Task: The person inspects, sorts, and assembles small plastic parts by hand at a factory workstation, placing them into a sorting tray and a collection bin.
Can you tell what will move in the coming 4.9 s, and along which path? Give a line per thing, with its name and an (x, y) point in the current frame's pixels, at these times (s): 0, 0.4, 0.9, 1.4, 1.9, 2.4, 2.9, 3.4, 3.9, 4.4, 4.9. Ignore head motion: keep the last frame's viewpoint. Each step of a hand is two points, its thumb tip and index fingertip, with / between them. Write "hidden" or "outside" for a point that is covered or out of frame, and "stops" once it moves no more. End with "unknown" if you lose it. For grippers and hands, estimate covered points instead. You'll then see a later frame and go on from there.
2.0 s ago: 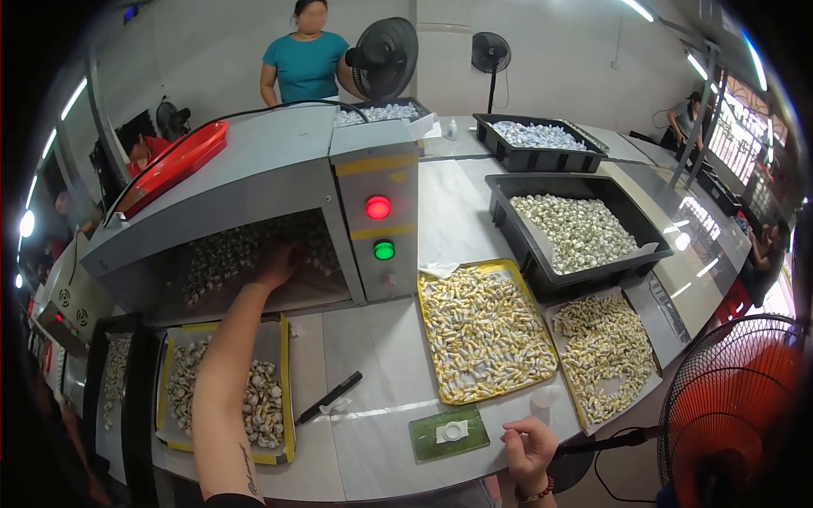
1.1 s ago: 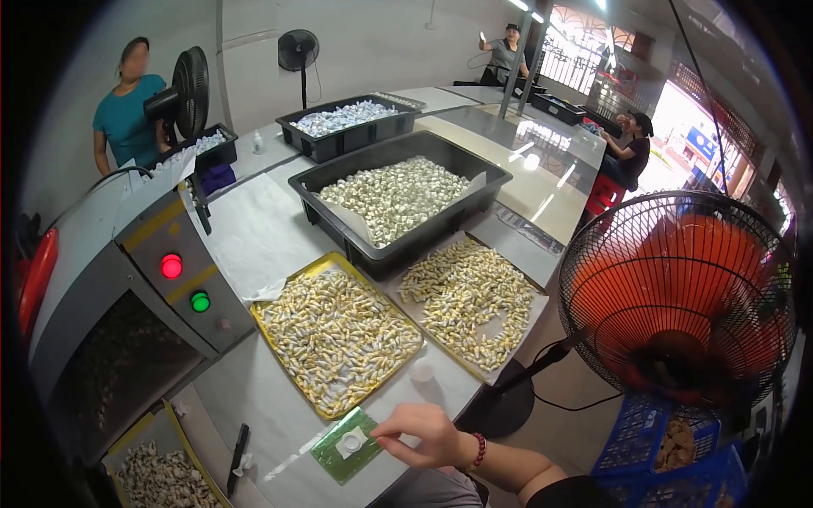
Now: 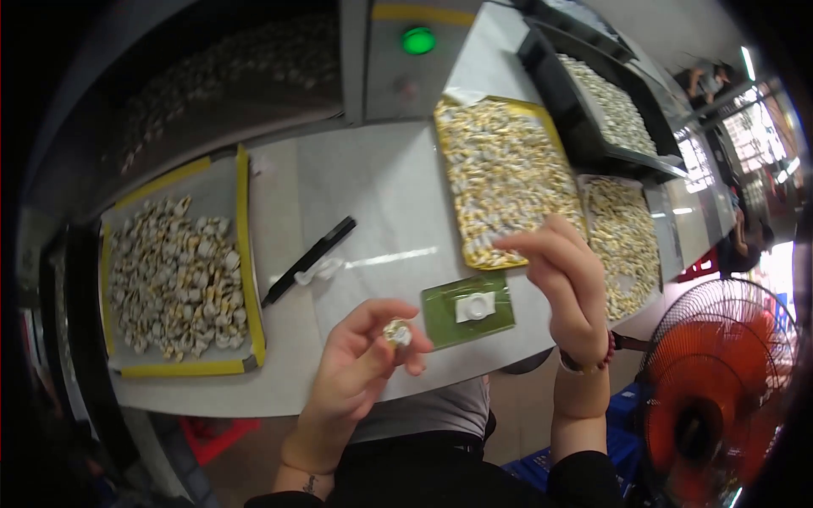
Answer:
white and gold figurine torso: (398, 334) (398, 344) (408, 345) (412, 343) (431, 357) (435, 364) (446, 371) (438, 372) (429, 374) (428, 377) (415, 367)
white and gold figurine limb: hidden (525, 329) (503, 321) (478, 316) (460, 353) (452, 354) (446, 359) (440, 365) (434, 371) (433, 392) (420, 383)
left hand: (374, 341)/(404, 309) (381, 356)/(410, 333) (396, 356)/(421, 336) (397, 350)/(426, 338) (415, 352)/(437, 360) (427, 359)/(432, 369) (439, 373)/(436, 381) (444, 373)/(456, 371) (412, 364)/(453, 377) (419, 382)/(447, 380) (402, 383)/(435, 358)
right hand: (540, 266)/(510, 243) (523, 327)/(526, 316) (512, 325)/(514, 309) (495, 319)/(488, 309) (455, 354)/(471, 340) (442, 358)/(451, 345) (437, 371)/(460, 369) (447, 380)/(455, 357) (649, 266)/(651, 259) (624, 269)/(627, 269) (592, 308)/(590, 295)

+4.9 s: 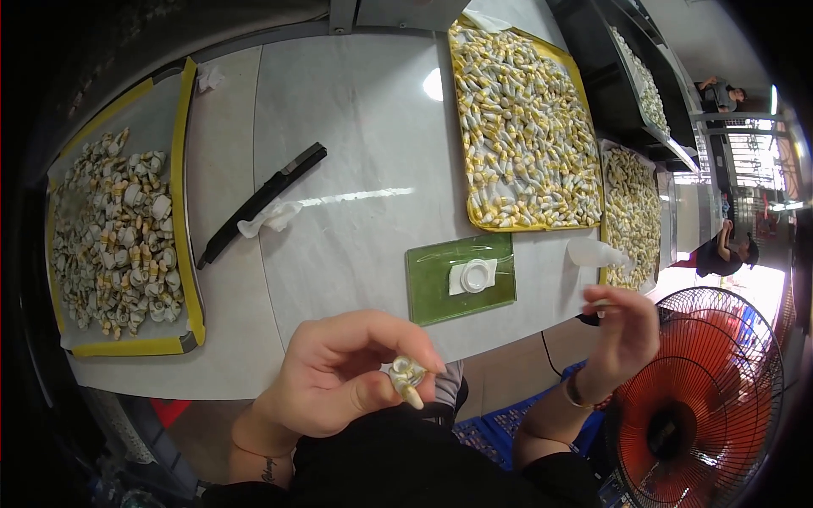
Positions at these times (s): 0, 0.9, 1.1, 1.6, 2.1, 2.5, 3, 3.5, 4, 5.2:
white and gold figurine torso: (406, 373) (409, 377) (418, 383) (411, 368) (410, 364) (427, 414) (436, 408) hidden hidden (473, 470)
white and gold figurine limb: (413, 396) (423, 402) (431, 405) (435, 373) (431, 368) (453, 427) (453, 419) hidden hidden hidden
white and gold figurine limb: (602, 304) (485, 293) (521, 357) (450, 379) (448, 372) (456, 403) (455, 402) hidden hidden hidden
left hand: (389, 401)/(432, 357) (410, 397)/(423, 356) (418, 404)/(427, 361) (395, 379)/(418, 352) (398, 378)/(416, 348) (443, 438)/(433, 392) (435, 418)/(438, 383) (406, 381)/(402, 350) (427, 399)/(446, 405) (465, 464)/(463, 448)
right hand: (612, 300)/(614, 285) (498, 304)/(504, 297) (490, 357)/(520, 346) (427, 392)/(450, 376) (427, 380)/(446, 369) (435, 416)/(464, 397) (452, 409)/(465, 394) (447, 384)/(457, 379) (468, 426)/(479, 438) (497, 486)/(509, 487)

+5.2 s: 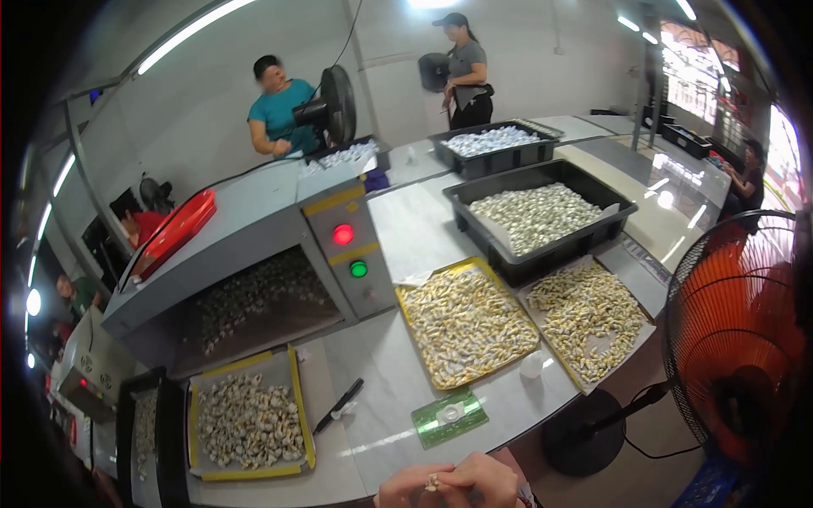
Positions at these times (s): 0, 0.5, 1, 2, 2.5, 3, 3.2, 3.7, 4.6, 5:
white and gold figurine torso: (432, 480) (440, 461) (438, 466) (433, 462) (310, 440) hidden hidden hidden hidden hidden
left hand: (443, 492)/(438, 480) (437, 467)/(431, 457) (452, 476)/(432, 460) (441, 467)/(424, 455) (321, 441)/(313, 430) (257, 343)/(250, 322) (265, 294)/(254, 285) (281, 264)/(275, 256) (320, 257)/(316, 247) (320, 284)/(313, 268)
right hand: (440, 483)/(441, 478) (441, 471)/(446, 455) (441, 473)/(443, 460) (435, 469)/(434, 454) (479, 400)/(468, 385) (463, 350)/(460, 349) (465, 350)/(464, 349) (463, 358)/(459, 353) unknown

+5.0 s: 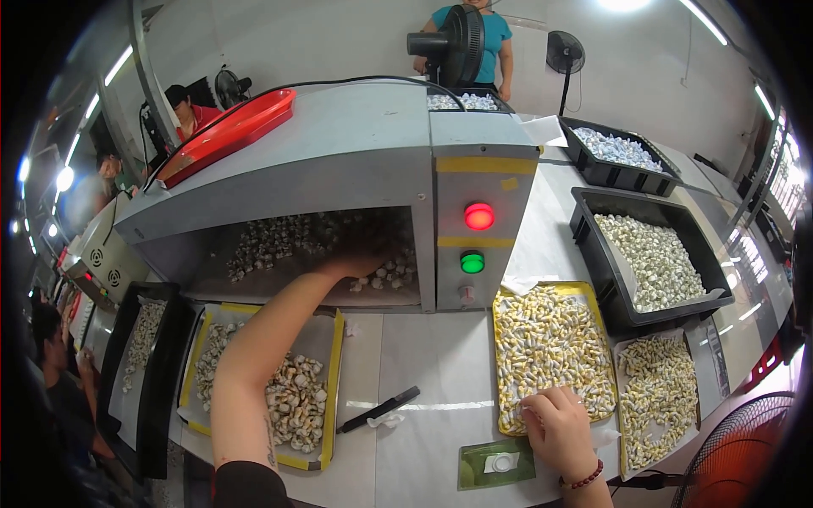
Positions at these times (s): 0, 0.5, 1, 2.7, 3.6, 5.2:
left hand: (391, 247)/(389, 225) (294, 228)/(281, 214) (312, 261)/(311, 241) (382, 250)/(384, 230) (372, 242)/(372, 225) (343, 271)/(351, 257)
right hand: (530, 413)/(529, 407) (533, 413)/(531, 408) (531, 412)/(528, 406) (530, 412)/(529, 408) (531, 402)/(527, 389) (527, 400)/(521, 388)

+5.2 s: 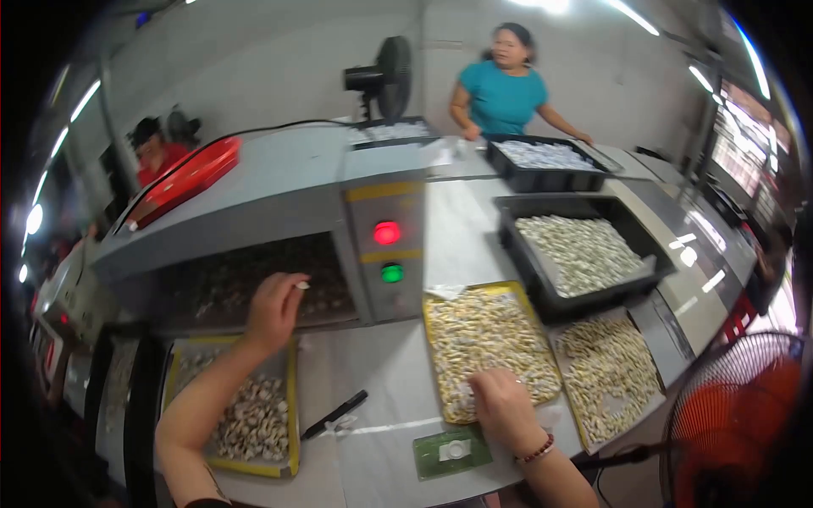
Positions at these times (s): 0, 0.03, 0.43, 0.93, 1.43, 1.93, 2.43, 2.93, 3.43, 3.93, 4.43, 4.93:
white and gold figurine torso: (302, 284) (306, 296) (313, 458) (395, 457) (413, 467) (402, 462) (409, 463) (422, 474) (424, 478) (426, 482) (429, 482) (416, 473)
white and gold figurine limb: hidden hidden hidden (490, 434) (487, 456) (482, 451) (470, 456) (436, 472) (435, 475) (434, 482) (441, 480) (415, 470)
left hand: (304, 288)/(309, 275) (307, 300)/(314, 286) (320, 470)/(324, 451) (383, 454)/(404, 449) (404, 472)/(426, 457) (385, 455)/(403, 450) (390, 464)/(424, 458) (406, 468)/(432, 469) (412, 471)/(432, 475) (419, 473)/(428, 483) (428, 479)/(442, 481) (401, 462)/(428, 474)
right hand: (483, 392)/(475, 381) (489, 392)/(483, 381) (501, 391)/(496, 385) (501, 438)/(500, 428) (497, 458)/(493, 449) (493, 454)/(487, 445) (487, 458)/(477, 450) (438, 475)/(440, 461) (433, 479)/(437, 465) (430, 483)/(437, 479) (454, 481)/(464, 471) (633, 395)/(637, 389)

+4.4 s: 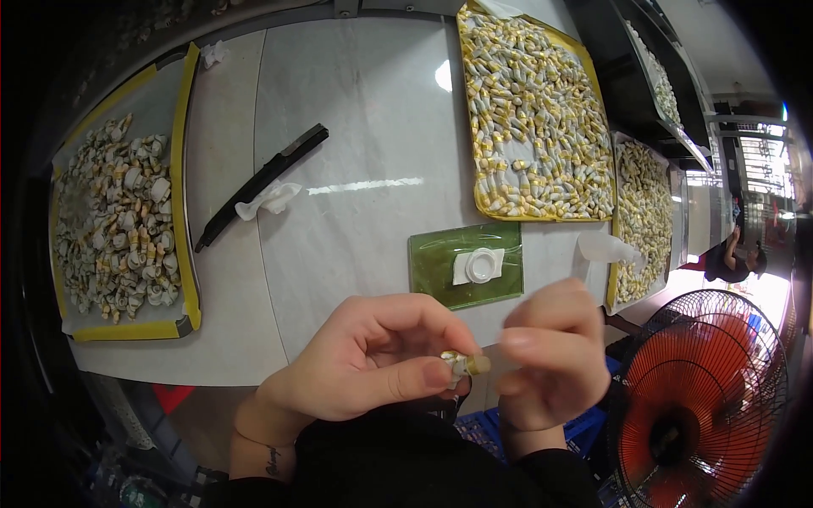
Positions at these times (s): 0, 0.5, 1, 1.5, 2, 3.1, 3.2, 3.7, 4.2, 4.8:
white and gold figurine torso: (453, 368) (437, 361) (442, 391) (435, 400) (414, 344) (437, 363) (436, 366) (438, 373) (455, 393) (455, 403)
white and gold figurine limb: (478, 364) (433, 354) (442, 422) (437, 432) (418, 375) (449, 394) (451, 394) (460, 396) (476, 407) (474, 414)
white and gold figurine limb: hidden hidden hidden (676, 318) (520, 285) (474, 370) (469, 373) (462, 372) (472, 383) (475, 385)
left hand: (463, 375)/(468, 356) (408, 343)/(453, 351) (434, 403)/(471, 382) (435, 416)/(468, 397) (402, 353)/(441, 343) (428, 381)/(443, 339) (429, 384)/(443, 340) (437, 389)/(448, 344) (448, 399)/(469, 363) (449, 399)/(473, 367)
right hand: (502, 368)/(526, 350) (648, 256)/(651, 251) (650, 254)/(652, 249) (678, 321)/(687, 296) (531, 296)/(530, 280) (446, 381)/(486, 372) (443, 379)/(480, 371) (445, 372)/(474, 367) (453, 382)/(482, 384) (450, 386)/(483, 392)

